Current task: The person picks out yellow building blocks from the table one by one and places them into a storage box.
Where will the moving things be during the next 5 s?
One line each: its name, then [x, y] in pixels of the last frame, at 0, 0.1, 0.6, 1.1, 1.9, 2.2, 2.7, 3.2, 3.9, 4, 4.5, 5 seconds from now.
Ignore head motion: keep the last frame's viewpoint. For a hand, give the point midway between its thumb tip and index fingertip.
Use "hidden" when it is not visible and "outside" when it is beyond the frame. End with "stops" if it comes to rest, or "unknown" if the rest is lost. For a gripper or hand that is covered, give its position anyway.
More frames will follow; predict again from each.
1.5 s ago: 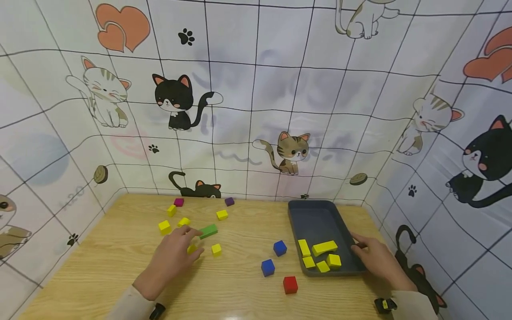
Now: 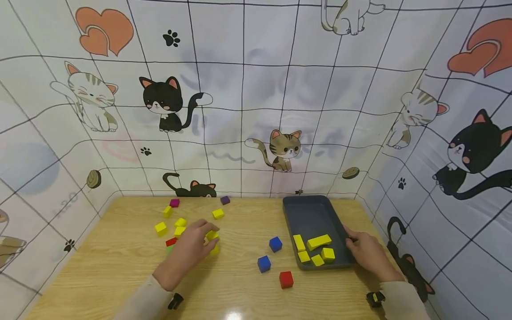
yellow cube block: [212, 236] [219, 234] [263, 225] [292, 219] [298, 228] stops
left hand: [222, 238] [229, 237] [271, 226] [300, 222] [302, 226] [302, 226] [291, 220] [263, 214] [227, 213] stops

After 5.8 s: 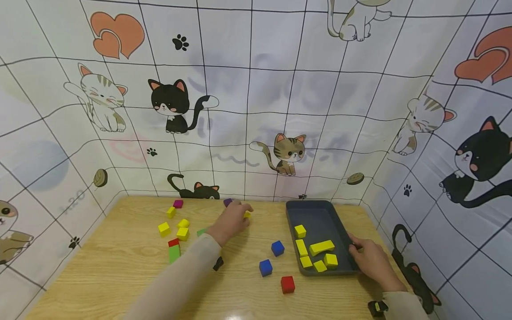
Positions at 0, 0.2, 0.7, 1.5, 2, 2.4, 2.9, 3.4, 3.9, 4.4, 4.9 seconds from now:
yellow cube block: [247, 214] [254, 215] [280, 218] [308, 232] [313, 235] [312, 237] stops
left hand: [253, 216] [261, 218] [285, 220] [314, 234] [318, 236] [320, 238] [310, 235] [279, 226] [231, 219] [197, 230] [191, 234]

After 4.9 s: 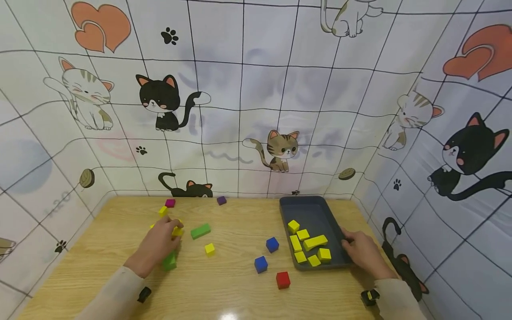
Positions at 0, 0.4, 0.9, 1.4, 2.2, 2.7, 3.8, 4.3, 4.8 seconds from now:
yellow cube block: [178, 231] [180, 231] [200, 228] [233, 220] [278, 211] [290, 211] [291, 217] stops
left hand: [184, 234] [187, 233] [209, 230] [240, 222] [282, 213] [293, 211] [295, 216] [287, 215] [254, 209]

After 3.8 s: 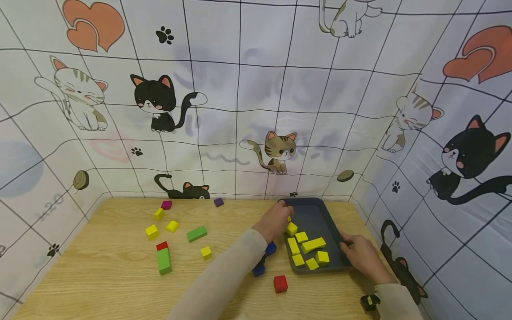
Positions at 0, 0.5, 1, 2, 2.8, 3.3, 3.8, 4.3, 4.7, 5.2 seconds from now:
small yellow block: [158, 213] [158, 213] [158, 213] hidden [158, 213] [158, 213] [163, 214] [174, 210] [188, 208] [216, 207]
left hand: [293, 218] [285, 217] [252, 211] [171, 211] [163, 214] [163, 214] [167, 212] [179, 210] [193, 209] [221, 208]

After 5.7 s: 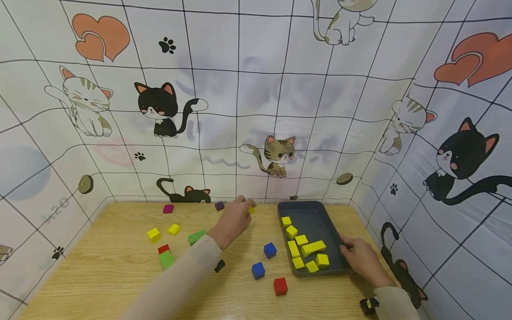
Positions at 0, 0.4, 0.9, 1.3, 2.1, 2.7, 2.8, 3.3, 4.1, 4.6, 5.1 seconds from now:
small yellow block: [251, 210] [276, 209] [298, 221] [303, 225] [303, 229] stops
left hand: [255, 211] [279, 215] [300, 222] [307, 225] [306, 228] [285, 220] [272, 219] [212, 215] [164, 229] [158, 235] [159, 234]

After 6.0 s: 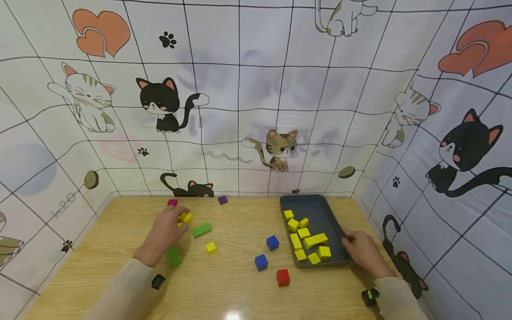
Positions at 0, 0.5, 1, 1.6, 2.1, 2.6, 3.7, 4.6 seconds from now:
yellow cube block: [186, 217] [222, 215] [256, 210] [301, 216] [318, 225] [318, 230] stops
left hand: [191, 218] [228, 216] [261, 212] [305, 218] [323, 226] [323, 231] [281, 224] [217, 244]

